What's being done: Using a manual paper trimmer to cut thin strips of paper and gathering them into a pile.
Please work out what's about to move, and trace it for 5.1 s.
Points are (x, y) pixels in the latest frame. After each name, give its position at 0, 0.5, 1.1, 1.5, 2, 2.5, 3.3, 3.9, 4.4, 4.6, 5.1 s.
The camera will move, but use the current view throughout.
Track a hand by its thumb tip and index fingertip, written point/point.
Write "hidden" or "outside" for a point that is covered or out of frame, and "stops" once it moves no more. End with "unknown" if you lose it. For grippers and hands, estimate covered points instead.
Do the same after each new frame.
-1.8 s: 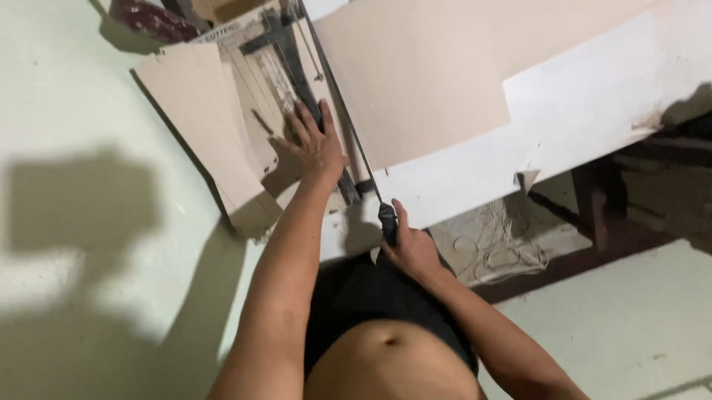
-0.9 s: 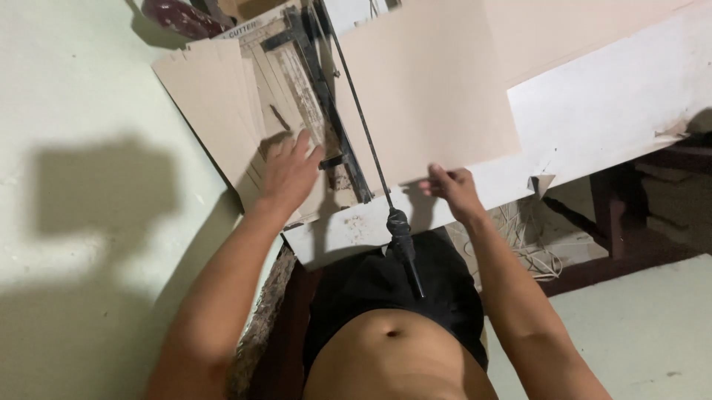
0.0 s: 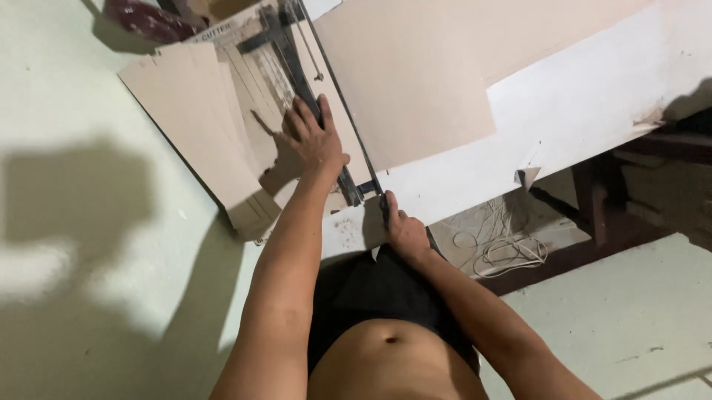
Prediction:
beige paper sheet: (400, 76) (409, 78) (406, 99) (389, 81) (392, 83) (394, 78) (384, 93) (376, 88) (378, 83) (381, 86) (384, 80)
beige paper strip: (332, 100) (327, 109) (204, 134) hidden hidden hidden hidden hidden hidden hidden hidden
beige paper strip: hidden hidden hidden hidden (330, 100) (328, 99) (207, 121) hidden hidden hidden hidden
left hand: (347, 159)/(321, 100) (365, 170)/(357, 179) (293, 201)/(301, 165) (355, 157)/(324, 104) (351, 160)/(322, 101) (373, 145)/(363, 126) (257, 149)/(211, 124) (252, 142)/(185, 118) (353, 156)/(322, 96) stops
right hand: (392, 231)/(394, 190) (420, 221)/(409, 202) (439, 160)/(443, 167) (415, 150)/(412, 162) (384, 248)/(394, 205) (394, 253)/(406, 209) (417, 160)/(415, 174) (411, 153)/(408, 167) (409, 148)/(406, 163) (404, 165)/(409, 179) (389, 230)/(394, 193)

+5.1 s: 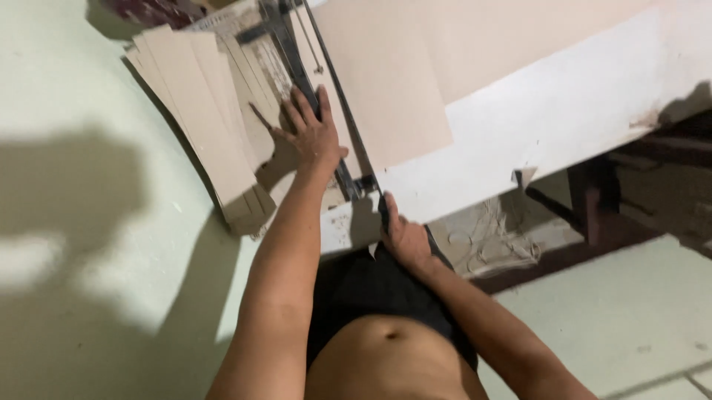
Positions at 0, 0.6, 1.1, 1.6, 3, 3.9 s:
beige paper strip: (329, 94) (333, 109) (167, 91) (190, 111) hidden hidden
beige paper strip: hidden hidden hidden hidden (329, 96) (166, 119)
left hand: (345, 152)/(320, 91) (356, 180)/(361, 169) (247, 182)/(252, 181) (303, 184)/(301, 166) (349, 159)/(322, 99) (262, 193)/(270, 187)
right hand: (385, 229)/(391, 191) (404, 215)/(393, 191) (375, 186)/(370, 161) (448, 131)/(453, 107) (387, 232)/(393, 191) (416, 139)/(425, 136)

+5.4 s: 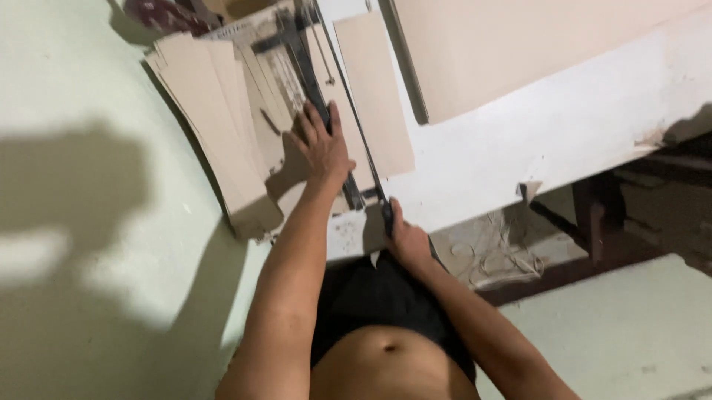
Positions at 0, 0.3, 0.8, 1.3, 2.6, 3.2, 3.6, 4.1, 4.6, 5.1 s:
beige paper sheet: (375, 94) (375, 94) (370, 93) (354, 111) (370, 100) (363, 87) (363, 85) (359, 91) (358, 124) (342, 109)
beige paper strip: (337, 98) (336, 107) (210, 116) hidden hidden hidden hidden hidden hidden hidden
beige paper strip: hidden hidden hidden hidden (340, 103) (336, 113) (228, 131) (214, 127) hidden hidden
left hand: (352, 166)/(330, 107) (359, 162)/(363, 148) (264, 203)/(271, 203) (325, 177)/(322, 149) (360, 175)/(360, 155) (364, 191)/(359, 193) (284, 227)/(286, 224) (263, 216)/(266, 217) (305, 198)/(309, 193) (340, 154)/(329, 116)
right hand: (389, 237)/(396, 202) (390, 255)/(400, 217) (394, 159)/(417, 143) (395, 164)/(392, 144) (385, 258)/(402, 213) (377, 143)/(392, 131) (373, 147)/(395, 130) (374, 150)/(395, 128) (381, 159)/(381, 157) (365, 132)/(358, 119)

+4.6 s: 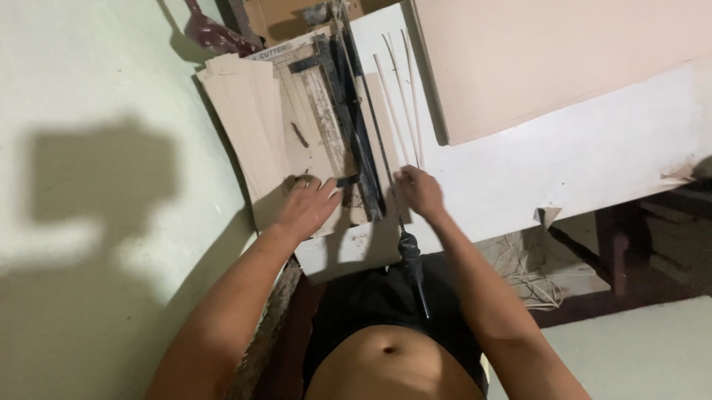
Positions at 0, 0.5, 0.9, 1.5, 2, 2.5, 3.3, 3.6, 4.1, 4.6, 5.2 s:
beige paper sheet: (380, 139) (366, 125) (370, 118) (367, 119) (362, 127) (223, 134) hidden hidden hidden hidden hidden
large beige paper sheet: (551, 56) (551, 56) (551, 56) (551, 56) (551, 56) (551, 56) (551, 56) (551, 56) (551, 56) (640, 23) outside
left hand: (326, 205)/(330, 201) (362, 165)/(354, 130) (374, 176)/(355, 120) (375, 175)/(357, 120) (400, 193)/(396, 178) (281, 205)/(287, 207) (289, 175)/(235, 138) (284, 171)/(238, 135) (403, 128)/(377, 91) (482, 120)/(441, 105) (469, 102)/(444, 104)
right hand: (401, 173)/(401, 171) (387, 147)/(382, 134) (398, 162)/(390, 139) (405, 248)/(413, 214) (414, 253)/(414, 226) (395, 205)/(391, 171) (388, 143)/(378, 122) (457, 224)/(457, 206) (508, 192)/(509, 176) (553, 92)/(549, 110) (550, 78)/(561, 82)

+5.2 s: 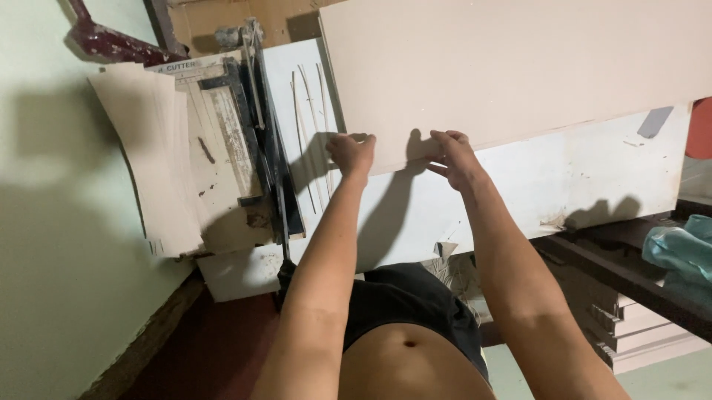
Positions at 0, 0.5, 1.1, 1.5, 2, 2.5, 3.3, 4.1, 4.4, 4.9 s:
paper trimmer blade arm with black handle: (279, 194) (279, 194) (279, 194) (279, 194) (279, 194) (279, 194) (279, 194) (279, 194) (268, 193) (261, 195)
large beige paper sheet: (512, 69) (519, 66) (519, 90) (518, 89) (531, 88) (503, 111) (411, 183) (382, 159) stops
left hand: (369, 141)/(349, 139) (374, 133)/(371, 142) (362, 135)/(347, 120) (376, 138)/(348, 120) (389, 135)/(372, 119) (308, 225)/(305, 201) (240, 268)/(239, 248) (273, 201)/(257, 148) (273, 201)/(259, 147) (278, 196)/(281, 161)
right hand: (432, 130)/(448, 134) (441, 136)/(463, 144) (444, 158)/(448, 168) (435, 160)/(438, 169) (436, 158)/(429, 168) (443, 185)/(441, 190) (345, 234)/(347, 244) (325, 208)/(324, 229) (255, 295)/(291, 250) (259, 294)/(291, 258)

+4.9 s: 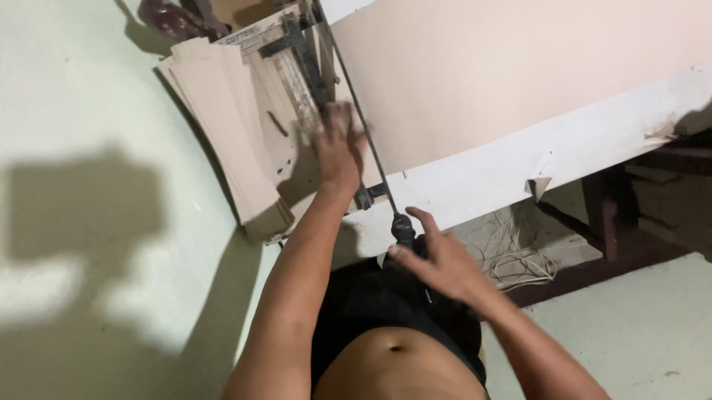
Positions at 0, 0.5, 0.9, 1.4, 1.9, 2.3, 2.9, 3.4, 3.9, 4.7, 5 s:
large beige paper sheet: (512, 69) (507, 62) (523, 65) (534, 70) (513, 59) (506, 68) (530, 61) (524, 66) (519, 59) (508, 56) (520, 55)
beige paper strip: (345, 98) (269, 135) (221, 116) hidden hidden hidden hidden hidden hidden hidden hidden
beige paper strip: hidden hidden hidden hidden hidden hidden (343, 102) (234, 116) hidden hidden hidden
left hand: (361, 160)/(359, 122) (322, 202)/(326, 205) (270, 189)/(272, 186) (335, 176)/(332, 163) (368, 162)/(338, 110) (360, 164)/(337, 107) (376, 153)/(371, 140) (278, 210)/(285, 188) (286, 164)/(270, 129) (360, 162)/(339, 104) (363, 161)/(345, 108)
right hand: (391, 253)/(406, 214) (380, 177)/(371, 148) (389, 171)/(382, 151) (475, 156)/(478, 166) (439, 153)/(435, 161) (392, 244)/(407, 190) (412, 231)/(412, 201) (477, 140)/(478, 151) (445, 151)/(440, 164) (391, 253)/(400, 208) (394, 245)/(405, 201)

